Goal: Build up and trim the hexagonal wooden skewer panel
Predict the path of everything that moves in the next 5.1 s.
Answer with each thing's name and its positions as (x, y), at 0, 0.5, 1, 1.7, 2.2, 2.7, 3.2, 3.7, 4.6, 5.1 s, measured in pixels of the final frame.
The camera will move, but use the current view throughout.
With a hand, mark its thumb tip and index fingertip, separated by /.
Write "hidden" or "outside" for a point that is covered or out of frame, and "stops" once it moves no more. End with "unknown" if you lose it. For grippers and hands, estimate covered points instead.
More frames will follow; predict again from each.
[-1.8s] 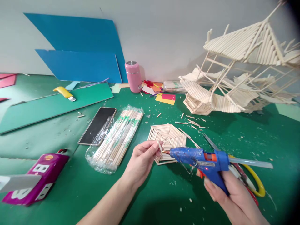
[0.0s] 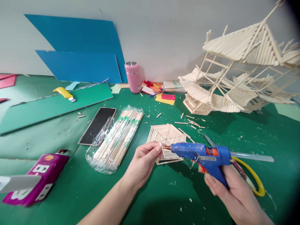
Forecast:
blue hot glue gun: (207, 156) (206, 153) (208, 157) (209, 164) (243, 136) (237, 143) stops
short wooden skewer piece: (162, 149) (163, 149) (163, 149) (160, 146) (158, 144) (161, 146) (157, 155) (159, 153) (158, 156) (159, 158)
left hand: (163, 148)/(165, 150) (165, 149)/(166, 154) (164, 148)/(165, 152) (160, 145)/(161, 145) (158, 143)/(159, 143) (162, 144)/(163, 145) (158, 152)/(158, 150) (159, 157)/(162, 155) (159, 162)/(163, 159) (161, 163)/(163, 155)
right hand: (208, 175)/(202, 166) (207, 173)/(201, 164) (207, 176)/(202, 168) (210, 184)/(203, 175) (244, 150)/(241, 152) (214, 153)/(212, 147) (161, 172)/(159, 170) (161, 160)/(157, 163) (163, 159)/(162, 165) (162, 161)/(162, 165)

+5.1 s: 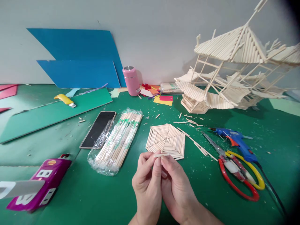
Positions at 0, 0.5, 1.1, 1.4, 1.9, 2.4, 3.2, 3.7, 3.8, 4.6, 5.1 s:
short wooden skewer piece: (159, 155) (175, 157) (165, 160) (162, 160) (161, 160) (161, 161) hidden hidden hidden hidden hidden
left hand: (160, 160)/(162, 152) (143, 159)/(145, 150) (157, 165)/(158, 161) (159, 165)/(158, 164) (159, 162)/(158, 163) (159, 161)/(159, 162) (159, 162)/(160, 160) (159, 159)/(162, 160) stops
right hand: (162, 158)/(161, 162) (171, 158)/(175, 164) (164, 158)/(168, 165) (163, 157)/(168, 165) (161, 156)/(167, 164) (160, 157)/(166, 165) (171, 164)/(172, 164) (173, 155)/(170, 156) (173, 156)/(171, 157) (172, 156)/(173, 160) (171, 155)/(172, 159)

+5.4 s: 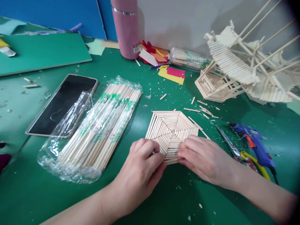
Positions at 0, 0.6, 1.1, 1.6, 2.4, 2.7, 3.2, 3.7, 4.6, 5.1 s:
left hand: (163, 161)/(166, 162) (163, 167)/(168, 167) (163, 164)/(169, 163) (161, 165)/(169, 165) (164, 166)/(171, 163) (167, 169)/(172, 163) (180, 169)/(185, 162) (177, 170)/(182, 161) (163, 165)/(171, 163) (162, 165)/(170, 163)
right hand: (181, 158)/(183, 161) (180, 158)/(182, 163) (182, 158)/(183, 163) (184, 162)/(182, 164) (189, 166)/(179, 165) (200, 160)/(195, 161) (213, 166)/(212, 167) (191, 163)/(185, 162) (186, 165)/(179, 166) (186, 167)/(178, 167)

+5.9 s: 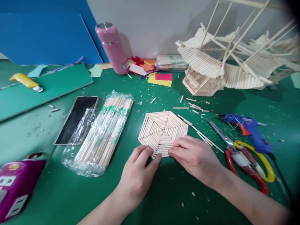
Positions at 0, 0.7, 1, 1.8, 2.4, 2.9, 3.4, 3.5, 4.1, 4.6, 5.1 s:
left hand: (155, 160)/(161, 156) (165, 158)/(166, 157) (165, 157)/(167, 158) (164, 159)/(166, 159) (163, 159)/(166, 157) (163, 161)/(167, 157) (164, 161)/(166, 158) (163, 160)/(166, 158) (150, 164)/(154, 158) (155, 166)/(155, 159) (156, 160)/(160, 152)
right hand: (174, 152)/(169, 155) (172, 152)/(172, 157) (173, 152)/(173, 158) (172, 152)/(169, 155) (171, 152)/(174, 160) (170, 153)/(169, 157) (170, 153)/(169, 157) (171, 153)/(169, 157) (226, 153)/(228, 156) (227, 171)/(219, 162) (197, 161)/(191, 142)

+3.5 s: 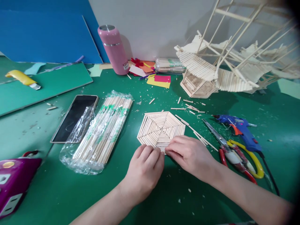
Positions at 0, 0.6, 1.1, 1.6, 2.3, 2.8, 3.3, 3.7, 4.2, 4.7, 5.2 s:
left hand: (161, 158)/(164, 156) (148, 162)/(152, 155) (154, 163)/(154, 157) (155, 157)/(158, 150) (154, 158)/(159, 154) (154, 161)/(159, 155) (153, 163)/(159, 156) (153, 161)/(161, 155) (154, 158)/(161, 156) (146, 157)/(143, 142) (161, 159)/(157, 171)
right hand: (168, 152)/(166, 155) (220, 150)/(222, 153) (220, 167)/(213, 159) (193, 158)/(188, 141) (178, 146)/(171, 145) (177, 147)/(170, 146) (177, 147)/(170, 146) (177, 148)/(169, 147) (177, 148)/(169, 147) (179, 148)/(172, 145) (192, 148)/(182, 138)

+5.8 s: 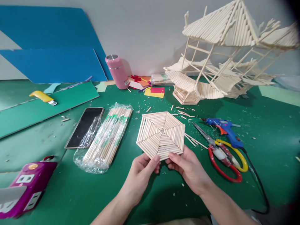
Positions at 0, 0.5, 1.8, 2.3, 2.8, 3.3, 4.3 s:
hexagonal wooden skewer panel: (161, 134) (160, 135) (159, 135) (155, 138) (153, 139) (153, 140) (158, 139)
left hand: (161, 156)/(160, 164) (161, 156)/(162, 163) (160, 157)/(158, 165) (166, 160)/(163, 164) (164, 162)/(163, 166) (164, 162)/(163, 166) (156, 174)/(157, 170)
right hand: (169, 152)/(167, 145) (169, 153)/(168, 143) (166, 153)/(166, 145) (167, 157)/(165, 146) (167, 159)/(165, 145) (166, 158)/(165, 143) (167, 152)/(167, 148)

